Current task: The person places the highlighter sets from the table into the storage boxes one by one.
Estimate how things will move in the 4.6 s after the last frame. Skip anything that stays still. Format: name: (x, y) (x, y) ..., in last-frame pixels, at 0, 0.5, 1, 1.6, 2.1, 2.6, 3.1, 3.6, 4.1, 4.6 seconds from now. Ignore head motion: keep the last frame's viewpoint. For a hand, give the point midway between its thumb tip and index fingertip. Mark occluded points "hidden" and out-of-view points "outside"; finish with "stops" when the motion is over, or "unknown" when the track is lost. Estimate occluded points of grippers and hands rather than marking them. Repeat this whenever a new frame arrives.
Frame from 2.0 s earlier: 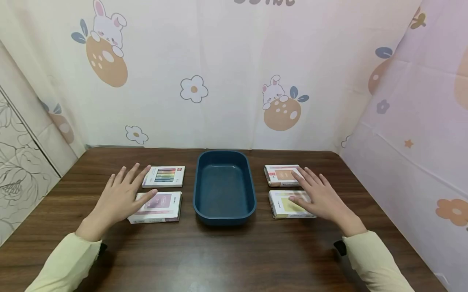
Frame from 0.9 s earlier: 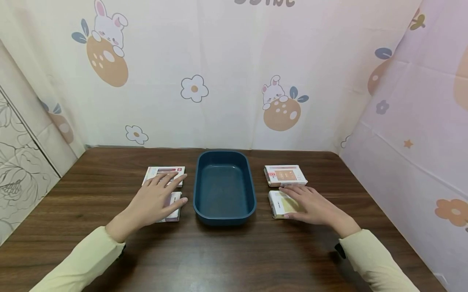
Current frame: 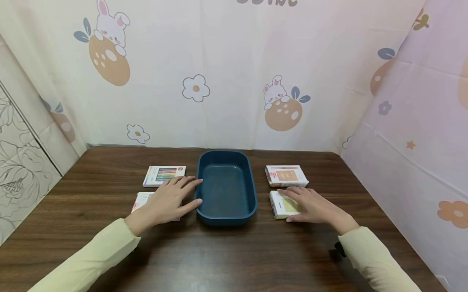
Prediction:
yellow and white highlighter box: (292, 204) (293, 203) (291, 194) (281, 178) (266, 170) (251, 166) (237, 164) (229, 166) (224, 172) (225, 173)
right hand: (291, 206) (290, 205) (288, 197) (279, 181) (264, 172) (249, 167) (233, 165) (224, 168) (219, 173) (220, 174)

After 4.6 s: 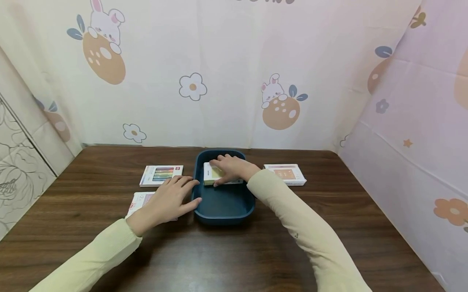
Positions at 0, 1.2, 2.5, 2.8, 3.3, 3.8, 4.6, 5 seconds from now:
right hand: (217, 174) (217, 175) (246, 162) (259, 162) (274, 168) (279, 174) stops

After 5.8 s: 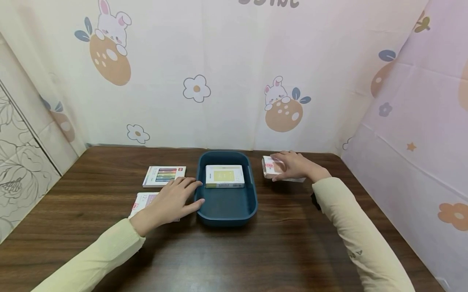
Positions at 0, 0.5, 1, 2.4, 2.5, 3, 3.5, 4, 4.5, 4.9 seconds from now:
orange and white highlighter box: (283, 168) (273, 164) (254, 164) (227, 168) stops
right hand: (279, 168) (268, 165) (248, 166) (222, 170) (222, 170) (221, 171) (221, 170) (231, 161) (245, 165) (252, 176)

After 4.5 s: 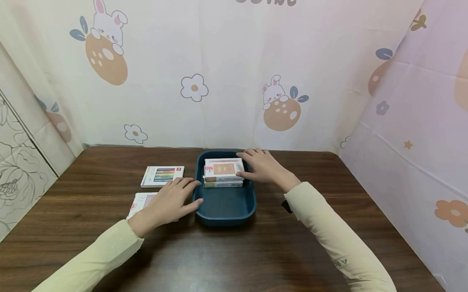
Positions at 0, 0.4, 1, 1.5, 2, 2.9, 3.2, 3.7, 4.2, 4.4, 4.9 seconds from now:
purple and white highlighter box: (152, 206) (152, 206) (152, 206) (152, 206) (152, 206) (156, 206) (156, 206) (156, 206) (156, 203) (156, 199) (165, 188)
left hand: (207, 193) (207, 193) (208, 192) (205, 191) (187, 193) (175, 207) (174, 208) (174, 208) (174, 204) (175, 200) (183, 190)
right hand: (244, 164) (250, 175) (253, 187) stops

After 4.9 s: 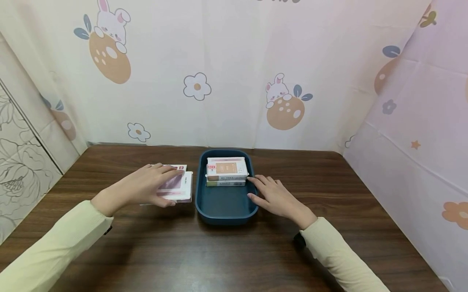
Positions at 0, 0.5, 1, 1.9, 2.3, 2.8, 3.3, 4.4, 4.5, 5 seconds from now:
purple and white highlighter box: (167, 187) (186, 183) (205, 181) (223, 185) (224, 188) (225, 193) stops
left hand: (185, 189) (205, 185) (224, 182) (241, 187) (242, 191) (244, 196) stops

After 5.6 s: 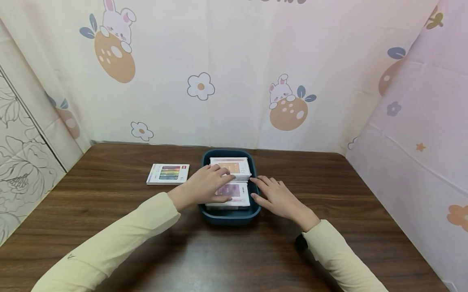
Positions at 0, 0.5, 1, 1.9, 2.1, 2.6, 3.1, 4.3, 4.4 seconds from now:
rainbow-print white highlighter box: (168, 174) (168, 174) (168, 174) (169, 174) (169, 174) (169, 174) (168, 173) (172, 165) (172, 164)
left hand: (240, 189) (219, 172) (199, 169) (187, 175) (186, 175) (185, 175) (187, 176) (190, 168) (191, 167)

